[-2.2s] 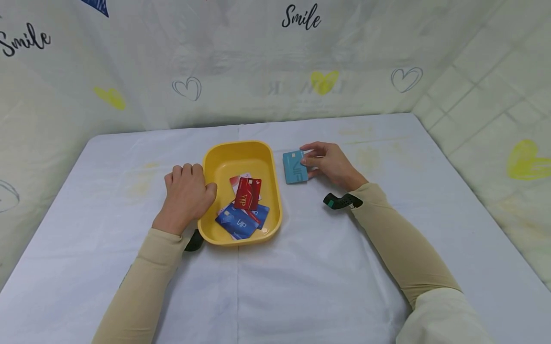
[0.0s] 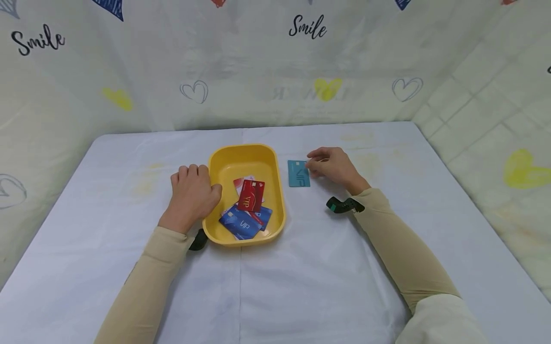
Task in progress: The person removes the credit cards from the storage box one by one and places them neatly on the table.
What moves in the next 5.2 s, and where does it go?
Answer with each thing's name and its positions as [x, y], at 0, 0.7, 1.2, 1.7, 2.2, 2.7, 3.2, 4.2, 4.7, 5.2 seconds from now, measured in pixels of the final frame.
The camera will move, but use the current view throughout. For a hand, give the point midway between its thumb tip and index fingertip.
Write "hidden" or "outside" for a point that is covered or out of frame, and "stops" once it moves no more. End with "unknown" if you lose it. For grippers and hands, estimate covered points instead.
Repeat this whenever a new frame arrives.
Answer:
right hand: [315, 161] [304, 156] [296, 154] [281, 161] [265, 170] [256, 175] [248, 182] [247, 185] stops

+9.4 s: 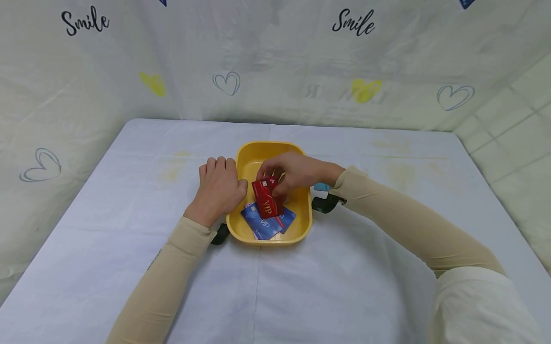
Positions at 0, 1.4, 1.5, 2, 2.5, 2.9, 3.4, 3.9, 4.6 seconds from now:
red VIP credit card: [268, 199] [266, 190] [266, 190] [265, 188] [264, 185] [266, 182] [265, 180] [269, 178] [278, 174]
right hand: [272, 189] [271, 179] [271, 180] [272, 174] [272, 171] [273, 169] [274, 167] [279, 163] [290, 159]

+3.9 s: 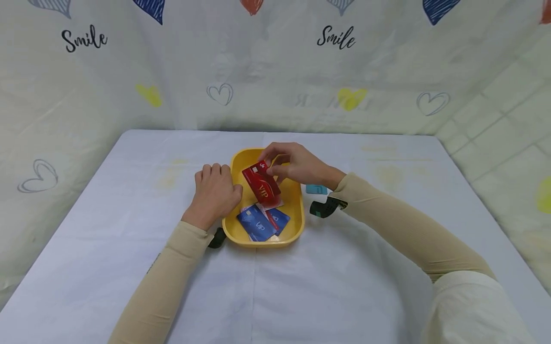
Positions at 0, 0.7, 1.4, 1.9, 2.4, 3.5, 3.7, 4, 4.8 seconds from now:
red VIP credit card: [262, 182] [270, 178] [288, 173] [302, 169] [313, 165] [328, 166] [330, 166] [333, 166] [337, 169]
right hand: [271, 168] [281, 163] [300, 157] [316, 153] [328, 149] [347, 153] [350, 152] [352, 153] [356, 156]

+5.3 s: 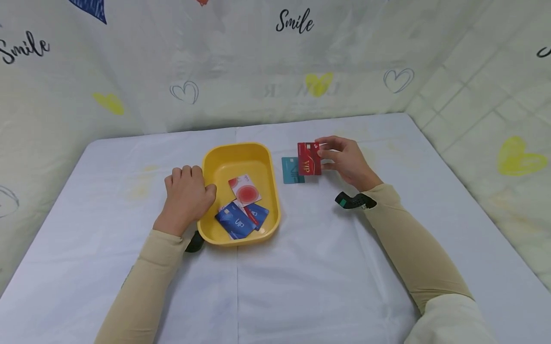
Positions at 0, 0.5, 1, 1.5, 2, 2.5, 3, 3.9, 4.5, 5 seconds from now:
red VIP credit card: [310, 159] [312, 162] [314, 165] [313, 166] [314, 166] [313, 166] [313, 167] [312, 167] [304, 169] [304, 169]

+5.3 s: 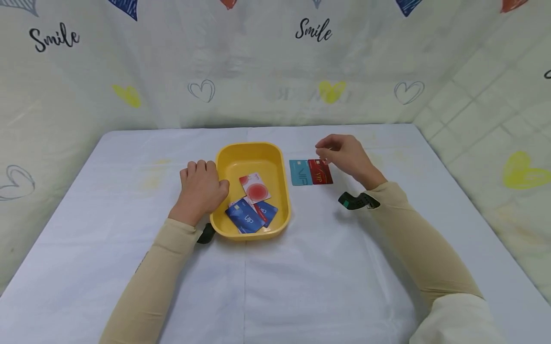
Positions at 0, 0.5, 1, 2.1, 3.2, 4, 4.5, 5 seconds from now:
right hand: [325, 149] [314, 147] [298, 153] [269, 172] [252, 193] [248, 205] [246, 211] [246, 213]

